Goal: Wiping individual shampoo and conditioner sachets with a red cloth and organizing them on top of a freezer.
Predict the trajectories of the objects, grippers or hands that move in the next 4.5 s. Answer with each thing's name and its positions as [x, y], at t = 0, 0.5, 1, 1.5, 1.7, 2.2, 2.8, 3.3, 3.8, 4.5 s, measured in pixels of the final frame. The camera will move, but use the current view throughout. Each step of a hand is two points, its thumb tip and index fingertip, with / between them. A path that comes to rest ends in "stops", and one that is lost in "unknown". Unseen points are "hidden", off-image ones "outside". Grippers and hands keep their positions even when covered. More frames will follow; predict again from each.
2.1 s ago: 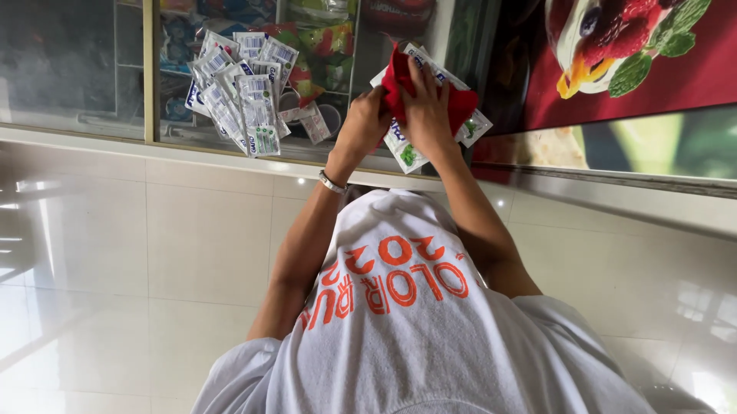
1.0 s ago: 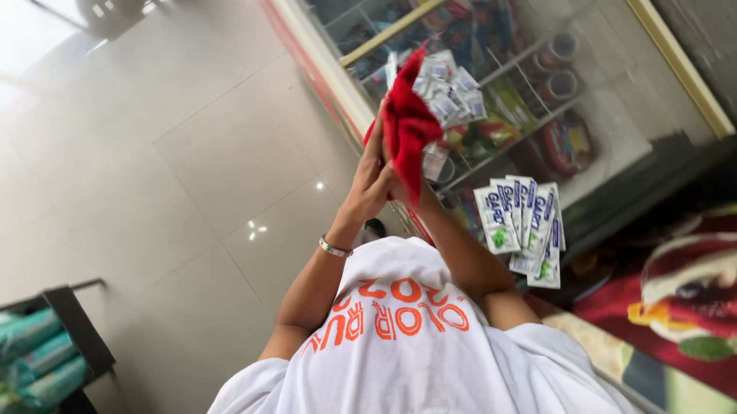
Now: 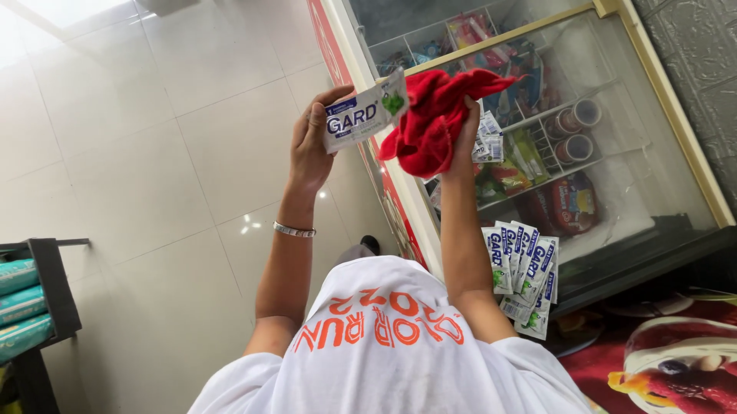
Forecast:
red cloth: [435, 117] [395, 132] [392, 135] [435, 118] [442, 128] [441, 121] [413, 166] [541, 204] [576, 242] [558, 198]
white Gard sachet: [365, 112] [380, 110] [398, 109] [419, 107] [419, 113] [416, 147] [394, 138] [451, 155] stops
white Gard sachet: [496, 260] [496, 260] [496, 260] [496, 260] [496, 260] [496, 260] [496, 260] [496, 260] [497, 270] [467, 130]
left hand: [317, 103]/[346, 85] [391, 101]/[380, 93] [381, 117]/[383, 96] [424, 172]/[417, 115] [420, 172]/[432, 126] [415, 182]/[413, 122] [391, 133]/[397, 119] [429, 152]/[429, 139] [480, 253]/[500, 220] [437, 164]/[446, 114]
right hand: [464, 94]/[454, 90] [388, 136]/[388, 134] [374, 160]/[377, 142] [433, 135]/[429, 118] [428, 147]/[428, 135] [425, 131]/[425, 120] [405, 169]/[414, 187] [552, 201]/[534, 207] [597, 241]/[583, 241] [555, 218]/[554, 208]

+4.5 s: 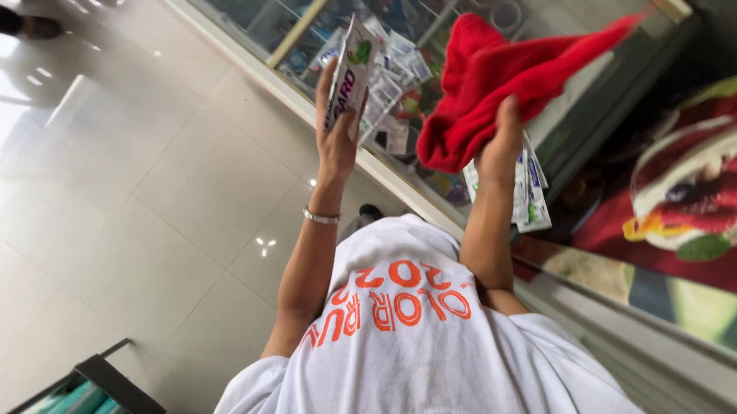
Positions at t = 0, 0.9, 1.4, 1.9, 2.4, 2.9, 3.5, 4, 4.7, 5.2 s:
red cloth: [495, 86] [295, 113] [311, 84] [313, 164] [313, 98] [320, 116] [400, 60] [465, 56] [540, 98] [558, 100]
white Gard sachet: [349, 76] [310, 118] [285, 144] [283, 155] [282, 165] [320, 128] [350, 98] [365, 83] [362, 73] [362, 73]
white Gard sachet: [477, 165] [477, 165] [477, 165] [477, 165] [477, 165] [477, 165] [477, 165] [477, 165] [485, 159] [487, 150]
left hand: [357, 119]/[335, 64] [295, 157]/[286, 126] [249, 151]/[270, 126] [289, 146]/[256, 125] [295, 174]/[280, 105] [324, 153]/[327, 138] [327, 114]/[331, 109] [373, 123]/[355, 87] [471, 149]/[469, 116] [460, 135]/[460, 124]
right hand: [500, 109]/[498, 98] [292, 130]/[291, 113] [347, 65]/[317, 59] [309, 195]/[298, 156] [301, 149]/[301, 107] [310, 131]/[311, 119] [381, 56]/[393, 53] [460, 42]/[467, 33] [540, 85]/[546, 83] [556, 90]/[556, 97]

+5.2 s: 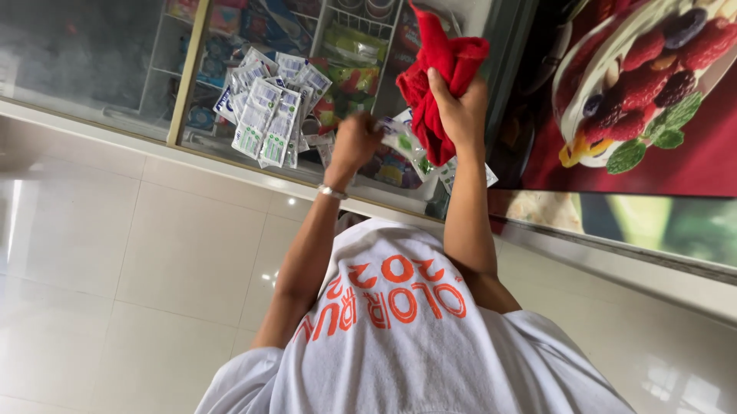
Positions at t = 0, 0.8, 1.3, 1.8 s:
red cloth: [439, 83] [158, 252] [184, 258] [223, 204]
white Gard sachet: [404, 143] [67, 257] [130, 263] [181, 269]
left hand: [377, 135]/[373, 125] [113, 290]/[95, 257] [161, 275]/[143, 244] [170, 295]/[152, 273]
right hand: [432, 75]/[437, 79] [176, 282]/[177, 268] [207, 272]/[192, 269] [176, 181]/[170, 183]

